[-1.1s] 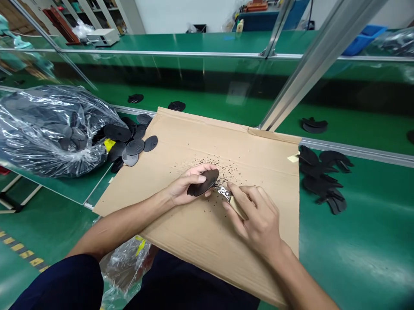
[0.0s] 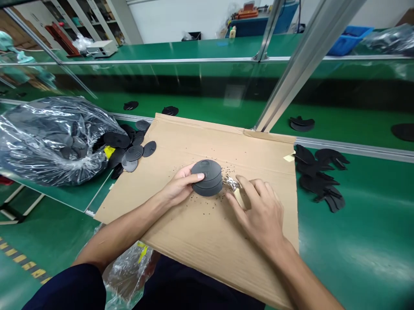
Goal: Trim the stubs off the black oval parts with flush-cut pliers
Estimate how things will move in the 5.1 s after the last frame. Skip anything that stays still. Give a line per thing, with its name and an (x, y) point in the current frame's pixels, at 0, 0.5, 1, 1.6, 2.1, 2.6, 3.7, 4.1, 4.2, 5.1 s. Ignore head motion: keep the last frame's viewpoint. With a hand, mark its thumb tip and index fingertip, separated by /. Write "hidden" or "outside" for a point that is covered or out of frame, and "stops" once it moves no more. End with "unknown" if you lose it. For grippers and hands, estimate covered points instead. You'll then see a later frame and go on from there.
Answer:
flush-cut pliers with cream handles: (236, 190) (225, 197) (226, 197) (225, 199) (232, 194) (224, 198) (217, 203) (221, 198) (230, 194) (236, 193)
layered black oval part: (207, 177) (203, 178) (206, 183) (206, 185) (206, 198) (198, 176) (186, 186) (186, 189) (192, 205) (214, 180)
left hand: (206, 176)/(208, 165) (205, 177)/(208, 168) (208, 182)/(211, 174) (208, 182)/(209, 176) (208, 191)/(213, 181) (201, 170)/(208, 169) (199, 165)/(193, 181) (202, 169)/(197, 184) (207, 178)/(209, 183) (204, 168)/(201, 171)
right hand: (231, 190)/(234, 177) (221, 198)/(222, 186) (225, 198)/(222, 184) (227, 198)/(221, 186) (233, 191)/(230, 181) (221, 198)/(222, 186) (214, 204)/(214, 191) (221, 199)/(219, 185) (227, 194)/(228, 180) (227, 198)/(229, 180)

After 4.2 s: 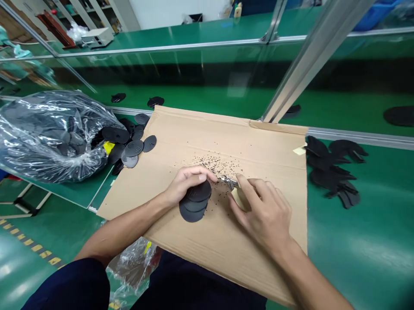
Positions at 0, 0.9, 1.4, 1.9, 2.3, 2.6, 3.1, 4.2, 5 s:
flush-cut pliers with cream handles: (235, 189) (243, 189) (222, 208) (234, 193) (231, 198) (231, 197) (238, 191) (239, 195) (223, 204)
layered black oval part: (195, 200) (217, 174) (216, 186) (216, 111) (222, 111) (207, 105) stops
curved black plastic part: (292, 111) (292, 111) (292, 111) (292, 111) (292, 111) (292, 111) (254, 100) (238, 175) (221, 184)
black oval disc: hidden hidden hidden hidden hidden hidden hidden (191, 140) (211, 175)
left hand: (210, 174)/(213, 179) (207, 162)/(204, 166) (216, 177)/(217, 179) (214, 107)/(217, 109) (227, 106)/(228, 109) (273, 109)/(268, 108) (240, 108)/(236, 104) (187, 131)/(190, 134) (218, 170)/(220, 170)
right hand: (232, 190)/(233, 175) (232, 195)/(235, 175) (224, 205)/(217, 195) (234, 196)/(235, 182) (227, 202)/(232, 188) (228, 202)/(233, 187) (237, 195)/(237, 179) (233, 193)/(232, 178) (218, 211)/(215, 194)

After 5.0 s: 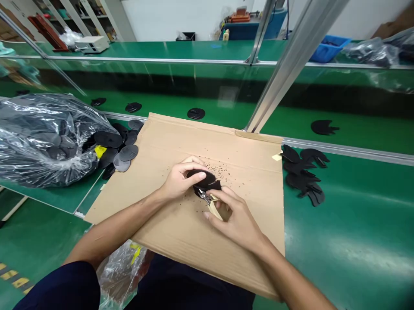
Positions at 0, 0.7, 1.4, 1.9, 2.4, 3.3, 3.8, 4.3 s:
flush-cut pliers with cream handles: (212, 204) (212, 205) (211, 205) (216, 205) (215, 208) hidden hidden (224, 206)
curved black plastic part: (210, 185) (211, 186) (209, 185) (210, 182) (205, 185) hidden hidden (216, 195)
black oval disc: (201, 177) (203, 182) (204, 182) (203, 180) (202, 184) hidden hidden (205, 192)
left hand: (207, 172)/(209, 173) (209, 179)/(212, 177) (209, 179)/(214, 175) (210, 181)/(212, 173) (209, 187)/(216, 180) unknown

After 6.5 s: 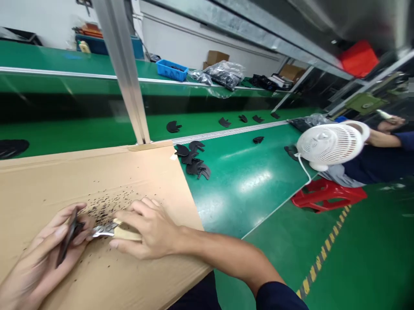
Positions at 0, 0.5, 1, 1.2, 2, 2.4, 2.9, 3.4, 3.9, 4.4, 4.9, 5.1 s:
flush-cut pliers with cream handles: (116, 232) (116, 217) (117, 216) (115, 215) (120, 210) (122, 210) (124, 211) (123, 210) (128, 200) (126, 208) (125, 215) (124, 220)
curved black plastic part: hidden (96, 216) (98, 217) (99, 219) (108, 206) (108, 209) (111, 209) (109, 209) (111, 201) (80, 133) (81, 135) (60, 131)
black oval disc: hidden (95, 214) (97, 216) (98, 218) (107, 207) (106, 209) (109, 209) (107, 209) (97, 202) (71, 133) (77, 134) (59, 129)
right hand: (106, 246)/(114, 215) (113, 221)/(105, 207) (114, 220)/(105, 210) (115, 218)/(106, 209) (118, 213)/(114, 202) (119, 212)/(115, 201) (123, 209)/(117, 201) (124, 208)/(118, 204) (123, 202)/(125, 192) (125, 209)/(121, 201) (127, 218)/(124, 206) (124, 226)/(123, 211)

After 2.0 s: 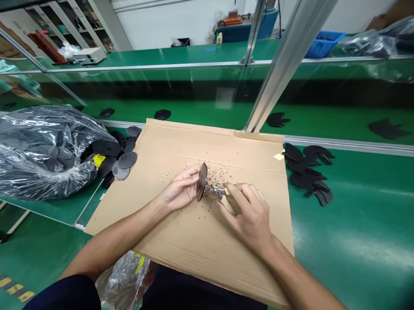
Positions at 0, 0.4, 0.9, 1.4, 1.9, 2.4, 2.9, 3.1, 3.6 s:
flush-cut pliers with cream handles: (224, 195) (225, 197) (225, 198) (225, 197) (229, 190) (224, 195) (219, 199) (217, 203) (213, 211)
curved black plastic part: (202, 182) (202, 184) (203, 185) (202, 184) (204, 179) (201, 119) (199, 121) (190, 114) (190, 114)
black oval disc: (201, 182) (200, 183) (201, 184) (200, 183) (196, 174) (196, 118) (197, 119) (189, 113) (189, 113)
curved black plastic part: (277, 120) (277, 120) (277, 120) (277, 120) (277, 120) (277, 120) (277, 120) (277, 120) (265, 123)
left hand: (203, 178)/(205, 169) (203, 180)/(208, 172) (203, 178)/(207, 172) (203, 179)/(205, 172) (196, 174)/(194, 168) (198, 119)/(194, 118) (203, 120)/(206, 121) (233, 120)/(233, 120) (265, 125)/(262, 115)
right hand: (221, 197)/(222, 186) (223, 197)/(222, 186) (225, 195)/(223, 186) (226, 196)/(222, 188) (225, 189)/(228, 180) (224, 196)/(223, 187) (219, 202)/(221, 192) (215, 207)/(219, 195) (211, 217)/(216, 205)

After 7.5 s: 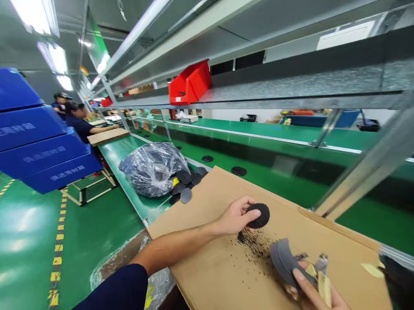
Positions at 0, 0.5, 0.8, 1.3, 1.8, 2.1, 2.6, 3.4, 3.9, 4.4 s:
flush-cut pliers with cream handles: hidden (298, 282) (291, 282) (306, 280) (300, 285) (298, 282) (295, 287) (289, 294) (286, 294) (302, 288)
curved black plastic part: hidden (269, 277) (265, 278) (268, 271) (269, 279) (265, 274) (266, 274) (262, 268) (260, 273) (247, 259)
black oval disc: (257, 215) (262, 256) (260, 253) (260, 245) (265, 263) (261, 260) (262, 264) (255, 262) (253, 268) (254, 245)
left hand: (257, 206)/(252, 205) (254, 254)/(262, 240) (255, 251)/(262, 242) (255, 246)/(257, 234) (259, 257)/(265, 246) (258, 257)/(262, 245) (258, 260)/(265, 249) (263, 273)/(275, 266) (265, 275)/(267, 270) (256, 239)/(257, 236)

